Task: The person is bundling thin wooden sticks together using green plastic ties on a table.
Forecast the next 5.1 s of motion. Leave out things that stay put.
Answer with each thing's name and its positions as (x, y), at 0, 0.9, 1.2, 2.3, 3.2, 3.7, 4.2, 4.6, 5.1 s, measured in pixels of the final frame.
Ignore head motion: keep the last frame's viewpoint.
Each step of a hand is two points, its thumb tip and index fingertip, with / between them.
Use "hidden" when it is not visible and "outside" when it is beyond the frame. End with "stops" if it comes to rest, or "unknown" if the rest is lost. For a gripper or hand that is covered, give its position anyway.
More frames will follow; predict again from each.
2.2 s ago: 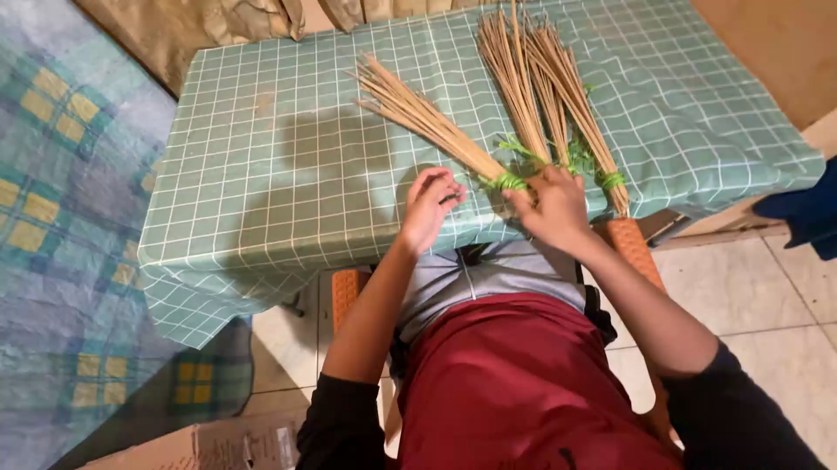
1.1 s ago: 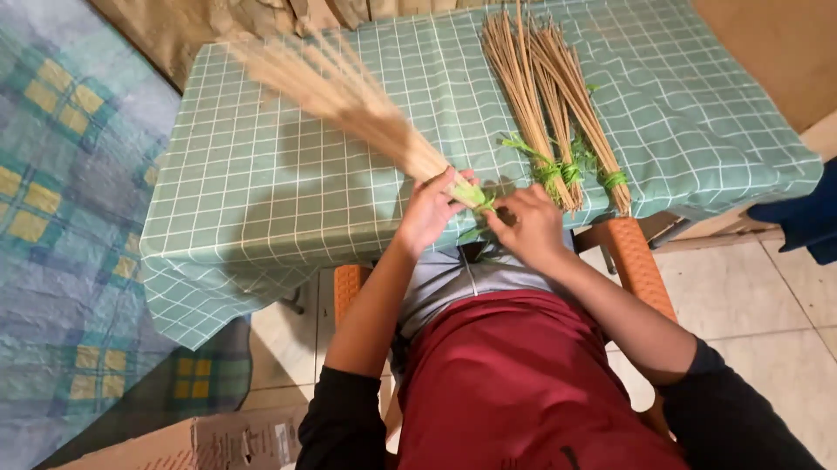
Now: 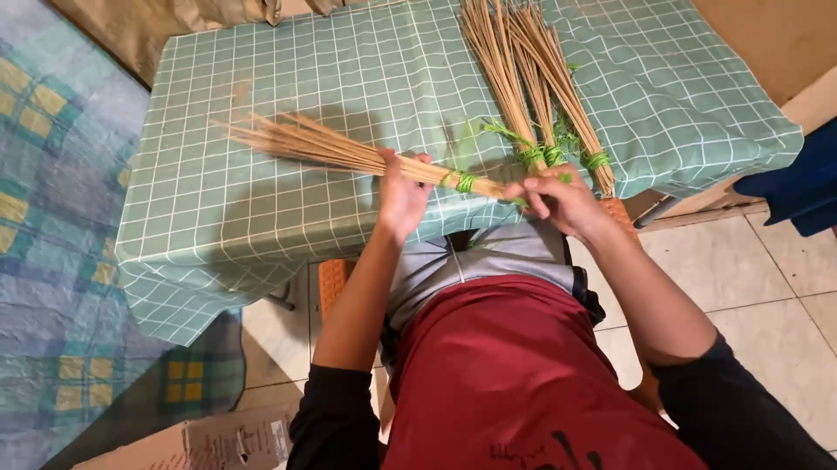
bundle of wooden sticks: (373, 159) (361, 152) (360, 150) (371, 156) (379, 115) (443, 99) (435, 106) stops
bundle of wooden sticks: (506, 85) (506, 85) (506, 85) (506, 85) (506, 85) (506, 85) (506, 85) (504, 75) (517, 68)
green plastic tie: (466, 181) (462, 181) (481, 188) (663, 113) (587, 49) stops
green plastic tie: (528, 153) (528, 153) (528, 153) (528, 153) (528, 153) (528, 153) (528, 153) (535, 146) (551, 129)
left hand: (381, 149)/(405, 152) (425, 153)/(426, 156) (428, 155)/(427, 157) (424, 162)/(412, 162) (440, 163)/(430, 151) (433, 163)/(425, 143) (433, 164)/(428, 148) (429, 165)/(427, 154) (431, 166)/(433, 157)
right hand: (524, 178)/(510, 175) (465, 197)/(458, 173) (474, 192)/(471, 178) (616, 114)/(623, 106) (450, 209)/(435, 149) (451, 164)/(453, 118) (531, 164)/(544, 144) (528, 166)/(551, 143) (539, 146)/(549, 154)

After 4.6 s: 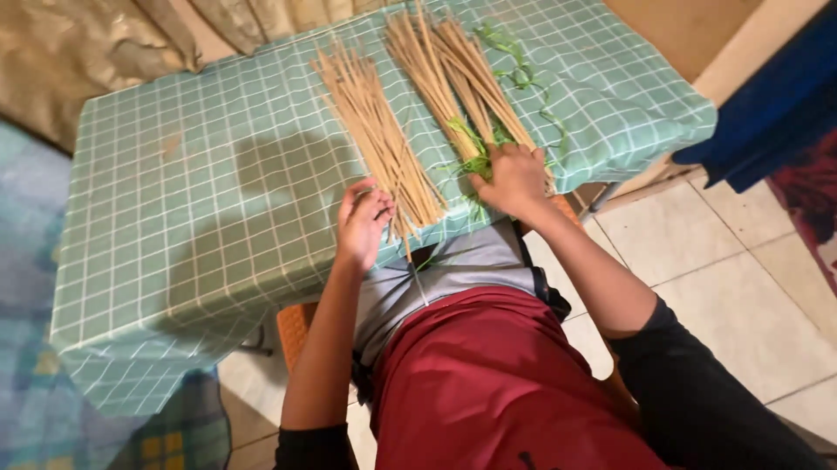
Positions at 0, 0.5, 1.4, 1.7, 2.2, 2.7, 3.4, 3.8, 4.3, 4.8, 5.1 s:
bundle of wooden sticks: (434, 94) (443, 87) (292, 211) (293, 220) (292, 229) (288, 230) (287, 228) (289, 228) (295, 226) (296, 231) (292, 222)
green plastic tie: (473, 159) (483, 144) (423, 206) (425, 199) (429, 196) (432, 201) (425, 189) (436, 195) (437, 195) (402, 173) (426, 195)
left hand: (375, 193)/(372, 182) (377, 194)/(379, 184) (370, 190)/(389, 192) (380, 193)/(386, 189) (393, 197)/(400, 187) (398, 200)/(409, 191) (370, 189)/(389, 182) (384, 192)/(404, 186) (368, 188)/(397, 182) (333, 185)/(354, 175) (364, 189)/(388, 185)
right hand: (472, 177)/(491, 152) (477, 159)/(489, 165) (440, 208)/(436, 192) (431, 205)/(434, 188) (443, 199)/(445, 195) (454, 199)/(450, 198) (448, 185)/(448, 189) (456, 189)/(451, 190) (459, 198)/(458, 198) (434, 214)/(430, 201) (427, 204)/(436, 177)

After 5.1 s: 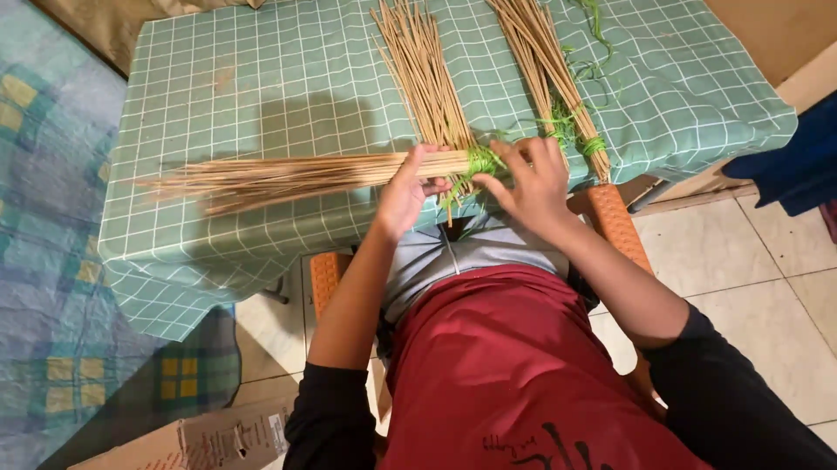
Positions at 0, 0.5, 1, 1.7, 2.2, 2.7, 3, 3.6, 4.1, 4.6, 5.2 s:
bundle of wooden sticks: (333, 172) (342, 179) (350, 160) (364, 157) (354, 156) (362, 136) (367, 93) (489, 55) (458, 165) (465, 188) (466, 170)
green plastic tie: (480, 162) (486, 153) (497, 172) (520, 166) (588, 116) (656, 12) (611, 26) stops
left hand: (415, 148)/(437, 148) (412, 148)/(432, 146) (427, 164)/(441, 163) (434, 170)/(446, 165) (385, 152)/(399, 147) (391, 159)/(401, 158) (414, 164)/(427, 162) (493, 169)/(484, 160) (477, 248)/(461, 227) (468, 255)/(460, 236) (450, 196)/(449, 188)
right hand: (478, 172)/(493, 145) (489, 175)/(481, 168) (489, 196)/(481, 163) (484, 194)/(484, 166) (523, 159)/(531, 141) (598, 73)/(604, 71) (569, 69)/(578, 50) (516, 218)/(532, 158) (495, 279)/(501, 241) (500, 274)/(500, 251) (500, 226)/(500, 214)

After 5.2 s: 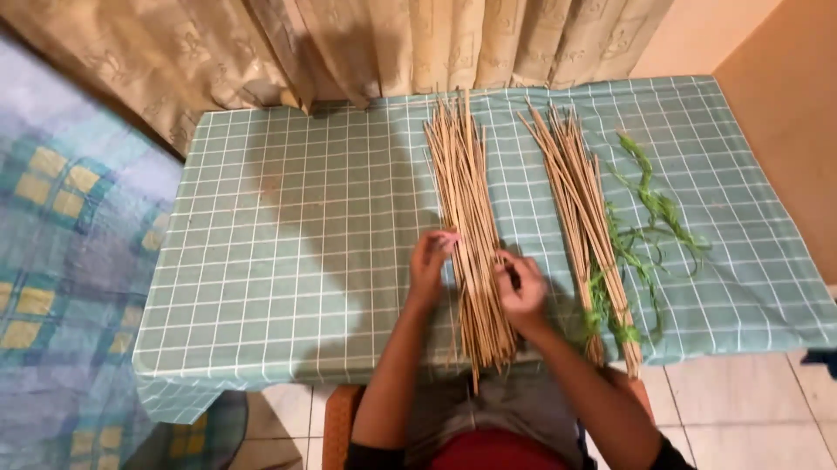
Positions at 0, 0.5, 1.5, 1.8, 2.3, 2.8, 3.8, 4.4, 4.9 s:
bundle of wooden sticks: (471, 235) (427, 150) stops
bundle of wooden sticks: (575, 242) (575, 242) (502, 131) (482, 148) (509, 134) (380, 191) (373, 233) stops
green plastic tie: (594, 317) (594, 317) (529, 182) (518, 197) (534, 177) (470, 219) (486, 199) (477, 191) (484, 208)
left hand: (448, 243)/(446, 235) (429, 197)/(433, 199) (409, 192)/(411, 195) (411, 194)/(411, 197) (405, 196)/(407, 201) (397, 188)/(405, 188) (418, 197)/(435, 201) (379, 188)/(403, 199) (404, 198)/(419, 208)
right hand: (498, 268)/(496, 256) (469, 192)/(465, 184) (520, 191)/(536, 191) (513, 203)/(528, 208) (539, 185)/(541, 190) (488, 219)/(497, 223) (498, 204)/(499, 201) (506, 213)/(495, 217) (489, 214)/(497, 181)

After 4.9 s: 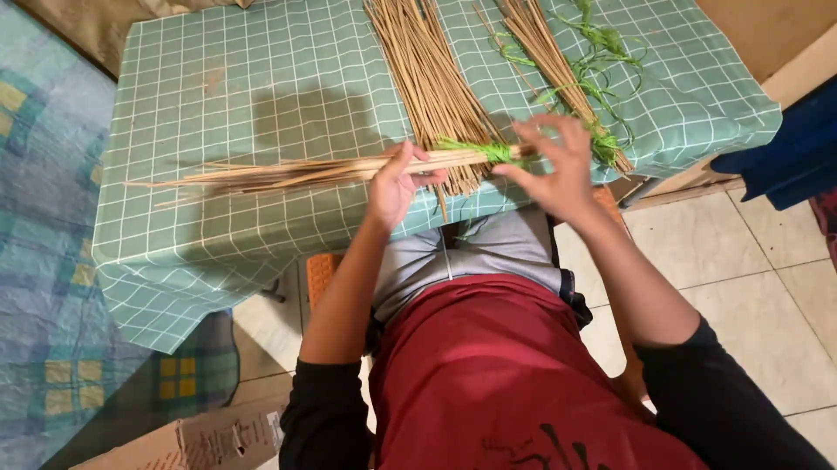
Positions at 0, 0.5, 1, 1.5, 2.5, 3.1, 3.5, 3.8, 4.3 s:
bundle of wooden sticks: (360, 167) (360, 171) (356, 165) (362, 163) (348, 165) (334, 168) (361, 166) (338, 156) (475, 78)
green plastic tie: (493, 153) (497, 157) (494, 147) (481, 133) (513, 166) (681, 48) (615, 100) (607, 100) (607, 100)
left hand: (405, 145)/(422, 158) (413, 143)/(433, 158) (386, 138)/(413, 151) (369, 137)/(401, 148) (403, 147)/(427, 171) (366, 144)/(381, 159) (389, 146)/(405, 159) (406, 149)/(418, 165) (391, 138)/(397, 129)
right hand: (498, 167)/(511, 129) (509, 166)/(504, 167) (501, 193)/(493, 193) (511, 168)/(503, 140) (502, 194)/(504, 173) (661, 50)/(676, 43) (598, 86)/(597, 81) (468, 196)/(459, 132) (484, 137)/(490, 109)

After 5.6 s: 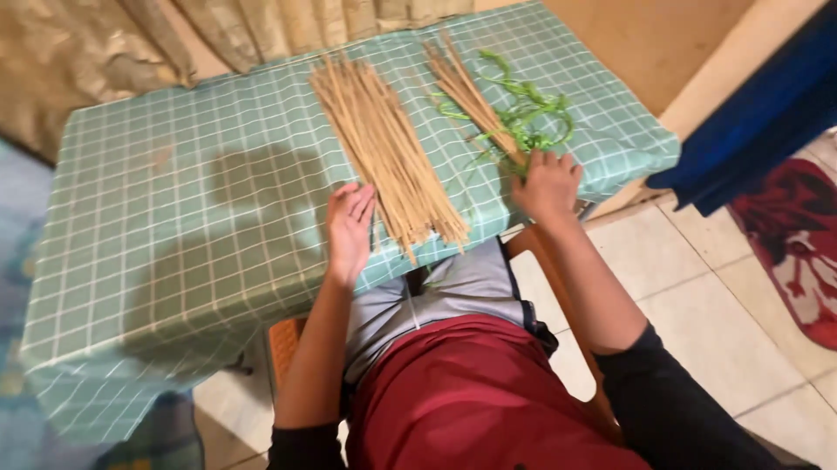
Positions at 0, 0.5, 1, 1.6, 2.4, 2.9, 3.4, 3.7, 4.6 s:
bundle of wooden sticks: (484, 115) (471, 88) (357, 172) (323, 219) (319, 213) (288, 228) (278, 231) (292, 226) (310, 223)
green plastic tie: (518, 163) (513, 155) (482, 184) (450, 183) (444, 199) (414, 186) (415, 191) (428, 195) (416, 182)
left hand: (351, 194)/(353, 185) (356, 199)/(353, 188) (359, 198)/(357, 190) (328, 191)/(352, 198) (350, 198)/(352, 184) (349, 191)/(369, 195) (324, 192)/(370, 195) (329, 191)/(375, 199) (304, 200)/(347, 200)
right hand: (515, 180)/(535, 159) (524, 171)/(527, 150) (481, 192)/(485, 167) (478, 180)/(475, 181) (469, 199)/(460, 182) (438, 199)/(439, 175) (436, 190)/(438, 188) (456, 185)/(450, 195) (453, 196)/(445, 186)

